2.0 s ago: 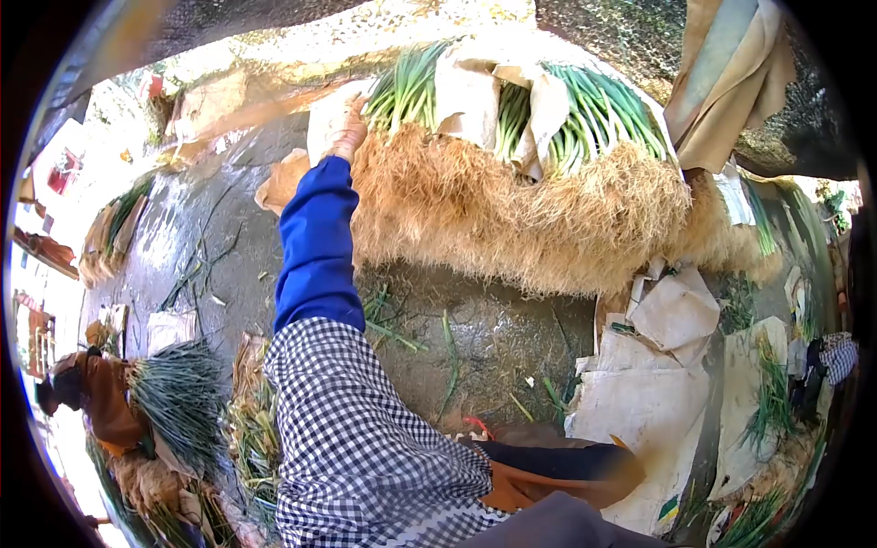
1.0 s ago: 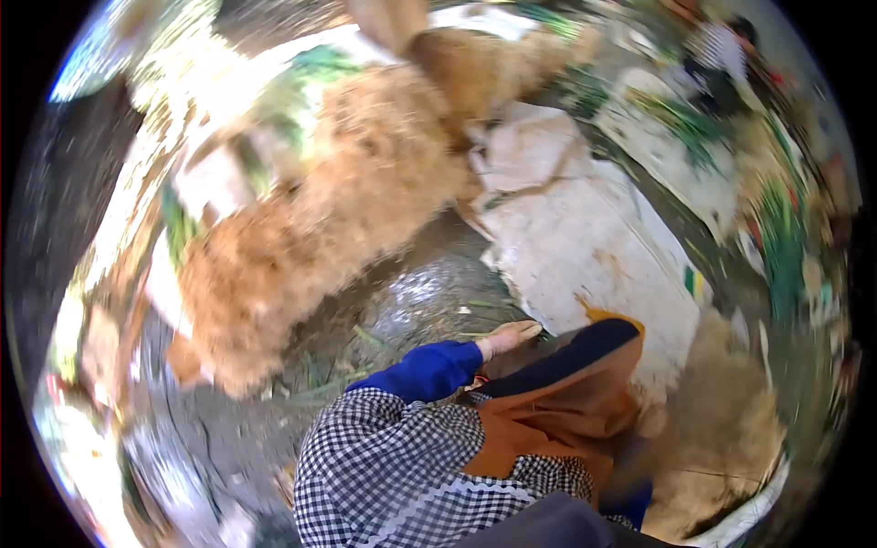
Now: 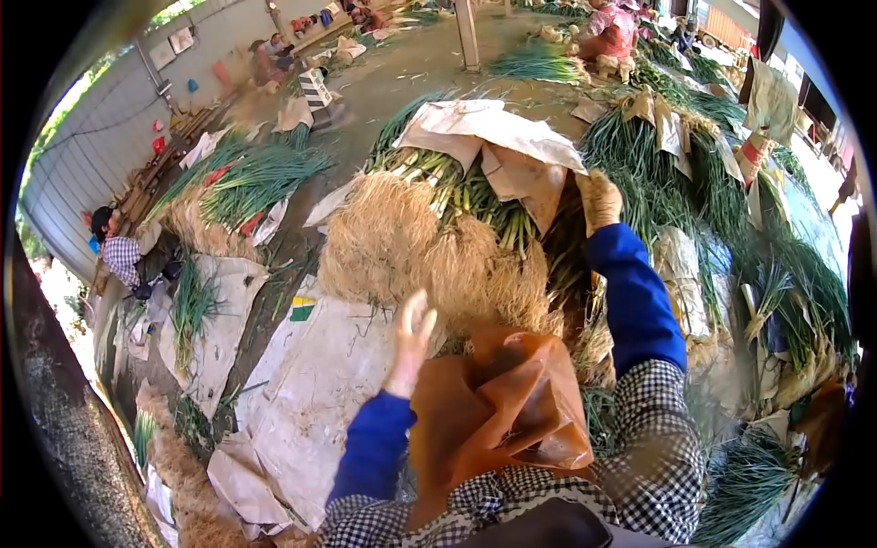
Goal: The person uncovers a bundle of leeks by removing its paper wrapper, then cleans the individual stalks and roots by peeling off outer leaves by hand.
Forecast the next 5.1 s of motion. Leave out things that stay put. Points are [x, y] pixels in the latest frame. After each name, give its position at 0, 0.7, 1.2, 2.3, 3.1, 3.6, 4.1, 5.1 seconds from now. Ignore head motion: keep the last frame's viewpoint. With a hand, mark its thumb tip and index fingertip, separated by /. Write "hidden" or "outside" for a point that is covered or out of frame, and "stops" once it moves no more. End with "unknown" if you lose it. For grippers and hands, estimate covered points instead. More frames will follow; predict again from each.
white woven sack with orange and blue print: [500, 137] [561, 189] [341, 146] [317, 416] [336, 396] [372, 381] stops
large bundle of leeks with roots: [404, 185] [404, 185] [404, 185] [404, 185] [404, 185] [408, 187] [468, 178] [604, 248]
left hand: [437, 312]/[417, 286] [511, 48]/[507, 48] [138, 85]/[137, 80] [293, 502]/[294, 500] [324, 485]/[310, 474] [355, 184]/[373, 187] [478, 176]/[467, 165] [621, 312]/[626, 296]
right hand: [580, 177]/[576, 176] [581, 278]/[596, 254] [563, 130]/[567, 102] [368, 327]/[370, 324] [384, 362]/[381, 362] [438, 173]/[439, 176] [528, 190]/[516, 182] [699, 322]/[700, 325]

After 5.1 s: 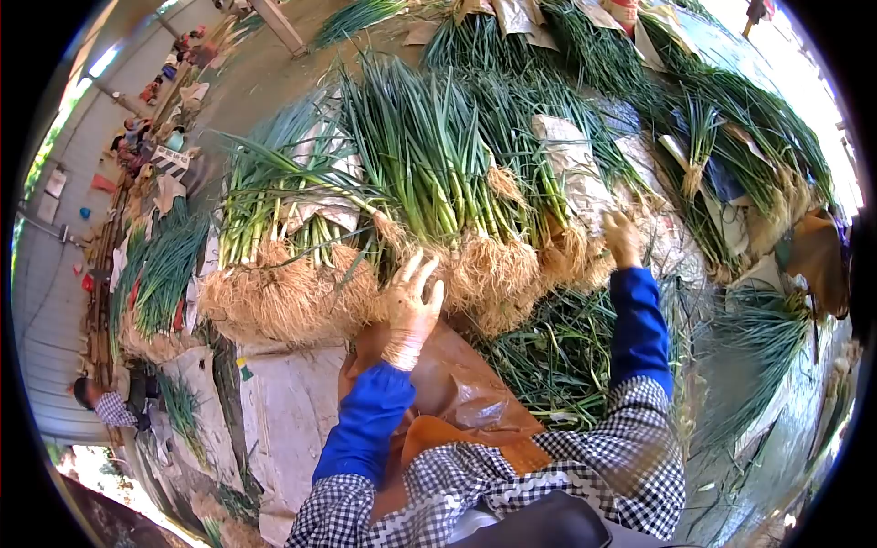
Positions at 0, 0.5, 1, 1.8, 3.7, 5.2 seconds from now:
handful of leeks: [551, 199] [530, 269] [528, 283] [525, 297] [540, 296] [532, 292]
left hand: [443, 283]/[440, 262] [516, 337]/[523, 325] [500, 337]/[507, 330] [501, 342]/[505, 341] [515, 379]/[518, 364] [525, 370]/[521, 363]
right hand: [597, 220]/[604, 221] [535, 302]/[532, 301] [558, 372]/[553, 365] [553, 385]/[549, 385] [542, 336]/[535, 324] [532, 303]/[533, 307]

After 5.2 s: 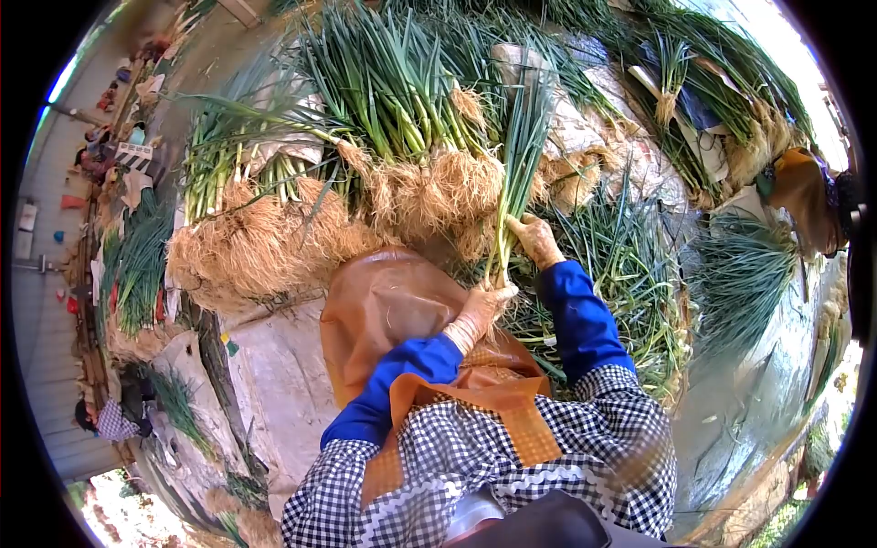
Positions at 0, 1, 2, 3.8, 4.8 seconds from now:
handful of leeks: [510, 212] [514, 206] [519, 224] [524, 223] [412, 199]
left hand: [512, 288]/[507, 281] [500, 272]/[512, 275] [518, 294]/[530, 285] [511, 295]/[525, 286] [473, 270]/[478, 262]
right hand: [511, 218]/[512, 224] [517, 219]/[511, 228] [556, 276]/[547, 295] [606, 316]/[611, 311] [483, 248]/[484, 255]

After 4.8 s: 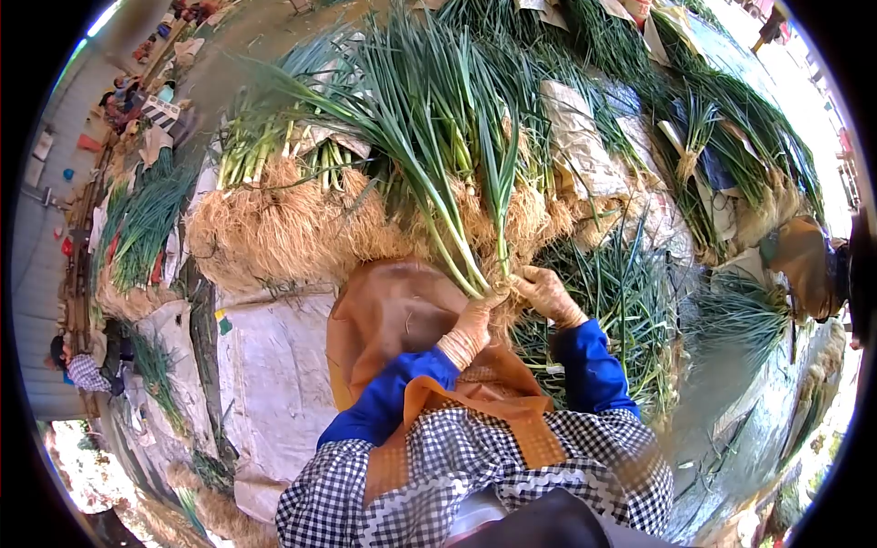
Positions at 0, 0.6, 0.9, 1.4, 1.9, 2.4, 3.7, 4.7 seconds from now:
handful of leeks: [455, 212] [459, 221] [455, 206] [446, 202] [453, 219] [449, 221] [449, 218] [401, 215]
left hand: [500, 289]/[505, 283] [494, 300]/[502, 299] [499, 298]/[506, 294] [494, 293]/[500, 288] [484, 291]/[498, 289] [482, 295]/[487, 292] [479, 297]/[486, 293] [430, 288]/[441, 255]
right hand: [516, 270]/[514, 277] [523, 258]/[530, 265] [501, 242]/[516, 248] [504, 263]/[503, 261] [542, 288]/[542, 285] [493, 321]/[501, 328] [572, 311]/[576, 314] [504, 188]/[515, 190]

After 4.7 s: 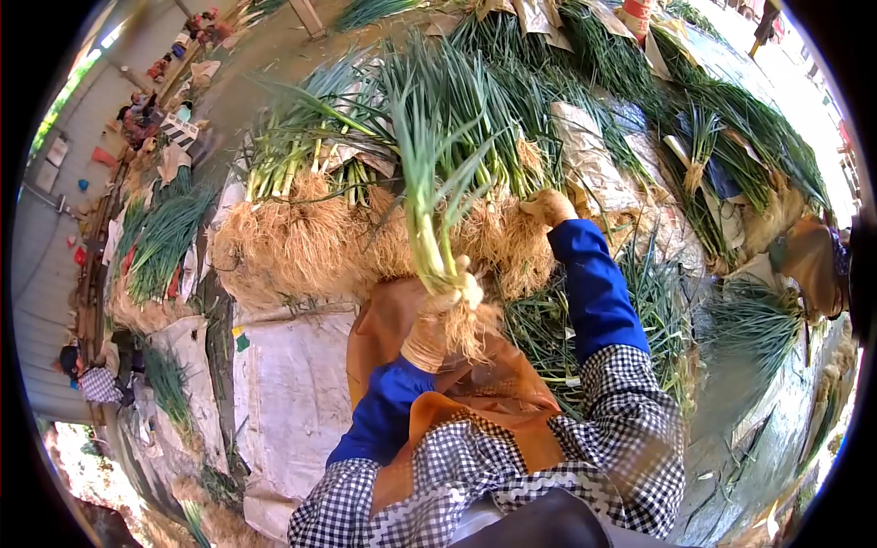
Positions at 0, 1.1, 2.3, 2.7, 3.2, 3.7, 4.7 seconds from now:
handful of leeks: [430, 226] [479, 239] [479, 240] [478, 242] [481, 240] [478, 241] [475, 248]
left hand: [458, 294]/[468, 264] [521, 318]/[517, 311] [507, 312]/[508, 305] [496, 308]/[509, 303] [510, 318]/[518, 314] [508, 316]/[515, 309] [485, 312]/[502, 302]
right hand: [522, 205]/[532, 207] [522, 256]/[534, 256] [578, 317]/[579, 332] [531, 261]/[523, 264] [538, 256]/[529, 265] [562, 300]/[561, 317] [600, 309]/[609, 315]

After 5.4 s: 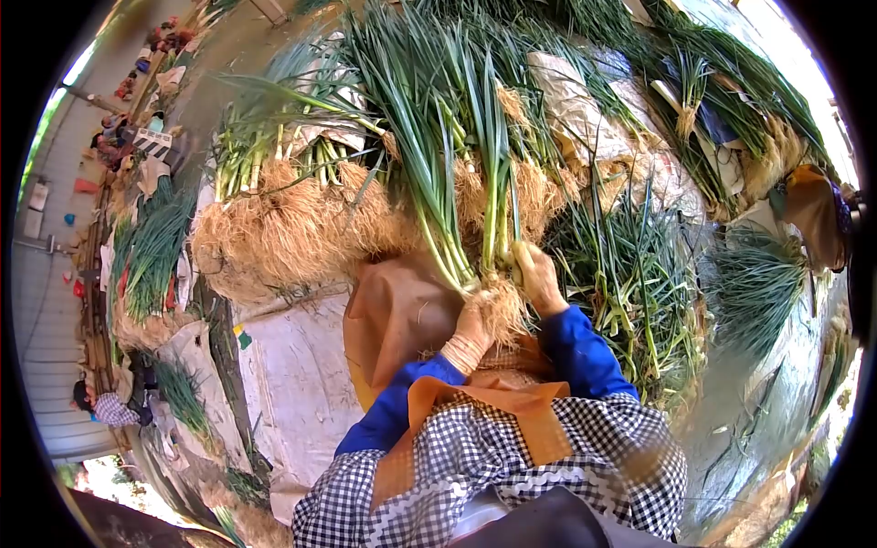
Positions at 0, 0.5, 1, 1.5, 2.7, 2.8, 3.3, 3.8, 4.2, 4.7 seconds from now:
handful of leeks: [455, 212] [458, 208] [458, 211] [460, 212] [463, 216] [463, 211] [447, 217] [447, 203] [416, 193] [450, 214]
left hand: [493, 293]/[498, 281] [487, 284]/[500, 275] [482, 283]/[497, 275] [505, 290]/[503, 274] [500, 298]/[507, 289] [500, 300]/[508, 284] [477, 287]/[490, 277] [456, 284]/[476, 256] [456, 268]/[470, 238] [493, 291]/[508, 275]
right hand: [520, 246]/[513, 257] [597, 256]/[607, 257] [499, 247]/[499, 253] [507, 265]/[507, 249] [578, 298]/[574, 297] [576, 277]/[576, 269] [538, 238]/[536, 242] [536, 173]/[541, 169] [555, 180]/[557, 184] [524, 280]/[526, 275]

